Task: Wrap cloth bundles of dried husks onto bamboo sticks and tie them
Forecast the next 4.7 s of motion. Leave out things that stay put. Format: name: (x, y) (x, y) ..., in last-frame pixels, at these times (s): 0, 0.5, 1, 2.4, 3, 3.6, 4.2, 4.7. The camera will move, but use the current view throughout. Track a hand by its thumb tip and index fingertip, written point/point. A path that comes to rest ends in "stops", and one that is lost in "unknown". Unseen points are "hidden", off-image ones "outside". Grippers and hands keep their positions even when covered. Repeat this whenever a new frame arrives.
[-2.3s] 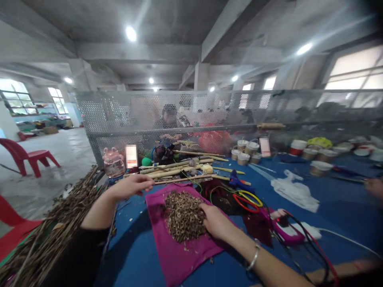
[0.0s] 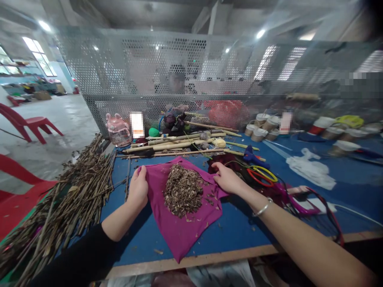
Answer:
magenta cloth with dried husks: (183, 195) (183, 195) (182, 196) (182, 195) (183, 197) (181, 205) (178, 204) (180, 180)
left hand: (145, 166)/(147, 166) (149, 166)/(151, 166) (149, 171)/(151, 169) (151, 166)/(156, 167) (155, 165)/(158, 168) (186, 169)/(184, 167) (181, 175)/(184, 165) (184, 195)/(186, 180)
right hand: (214, 177)/(211, 168) (221, 177)/(213, 171) (170, 173)/(165, 174) (219, 191)/(226, 187) (216, 184)/(222, 182) (181, 169)/(180, 162) (190, 233)/(186, 235) (186, 182)/(183, 183)

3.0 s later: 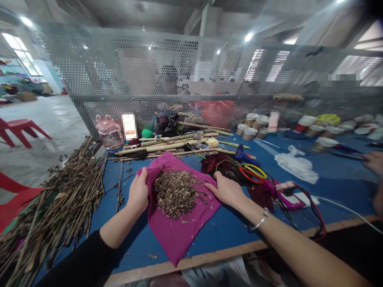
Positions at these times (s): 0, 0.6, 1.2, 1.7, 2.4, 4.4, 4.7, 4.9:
magenta cloth with dried husks: (177, 198) (175, 205) (172, 204) (174, 181) (176, 187) (165, 194) (160, 192) (165, 182)
left hand: (148, 167)/(151, 169) (179, 169)/(178, 167) (174, 175)/(177, 165) (178, 196)/(180, 181) (165, 198)/(174, 192) (176, 175)/(181, 180) (173, 164)/(175, 171) (164, 160)/(167, 146)
right hand: (210, 183)/(215, 180) (174, 169)/(173, 163) (184, 234)/(180, 236) (179, 183)/(177, 184) (179, 164)/(168, 154) unknown

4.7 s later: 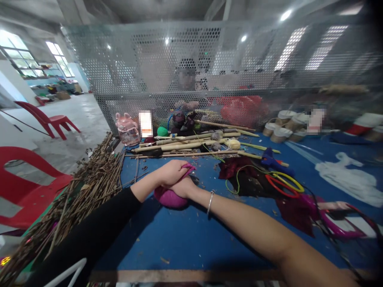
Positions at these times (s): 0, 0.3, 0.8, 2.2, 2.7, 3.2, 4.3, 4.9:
magenta cloth with dried husks: (174, 195) (179, 184) (256, 196) (268, 225) (191, 177) (193, 184) (190, 194) (188, 204)
left hand: (189, 167)/(190, 174) (180, 162)/(183, 147) (206, 190)/(185, 172) (223, 171)/(216, 160) (201, 203)/(190, 169) (189, 208)/(174, 167) (174, 220)/(172, 206) (159, 240)/(165, 235)
right hand: (162, 184)/(161, 177) (172, 172)/(170, 170) (246, 182)/(244, 181) (256, 226)/(252, 216) (181, 177)/(184, 178) (201, 188)/(199, 174) (240, 227)/(223, 228) (209, 203)/(201, 195)

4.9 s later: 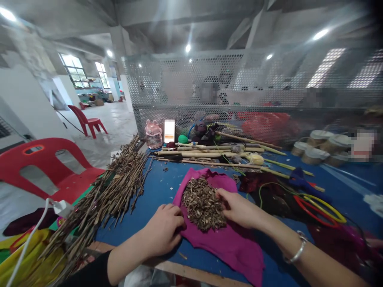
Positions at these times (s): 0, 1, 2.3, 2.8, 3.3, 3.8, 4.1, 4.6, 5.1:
left hand: (179, 235)/(185, 233) (192, 173)/(188, 176) (192, 171)/(187, 167) (173, 176)/(169, 165) (174, 175)/(168, 163) unknown
right hand: (230, 213)/(221, 203) (203, 180)/(196, 182) (211, 177)/(204, 179) (251, 179)/(241, 173) (240, 176)/(235, 176) (228, 228)/(223, 222) (207, 190)/(204, 191) (203, 184)/(201, 189) (206, 180)/(203, 184)

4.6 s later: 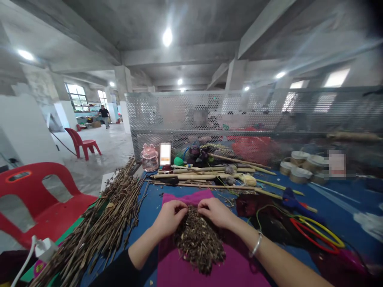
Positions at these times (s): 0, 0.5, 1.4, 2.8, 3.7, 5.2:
dark purple cloth bundle tied on a bamboo stick: (199, 153) (199, 153) (199, 153) (199, 153) (199, 153) (202, 205)
left hand: (186, 209)/(190, 211) (194, 207)/(197, 204) (115, 163)/(103, 156) (196, 233)/(199, 233) (157, 187)/(149, 178) (205, 213)/(203, 205)
right hand: (199, 210)/(198, 214) (202, 205)/(199, 209) (201, 226)/(198, 226) (198, 234)/(194, 234) (202, 210)/(202, 210) (241, 207)/(238, 216)

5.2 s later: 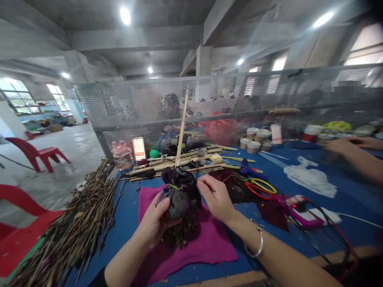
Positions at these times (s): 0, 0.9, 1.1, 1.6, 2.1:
dark purple cloth bundle tied on a bamboo stick: (178, 190) (174, 192) (167, 190) (159, 182) (164, 178)
left hand: (171, 197)/(172, 190) (172, 207)/(161, 186) (161, 201)/(153, 182) (149, 189)/(146, 180) (155, 186)/(152, 169)
right hand: (199, 183)/(199, 191) (202, 151)/(199, 149) (211, 135)/(218, 127) (217, 152)/(223, 157) (211, 133)/(205, 148)

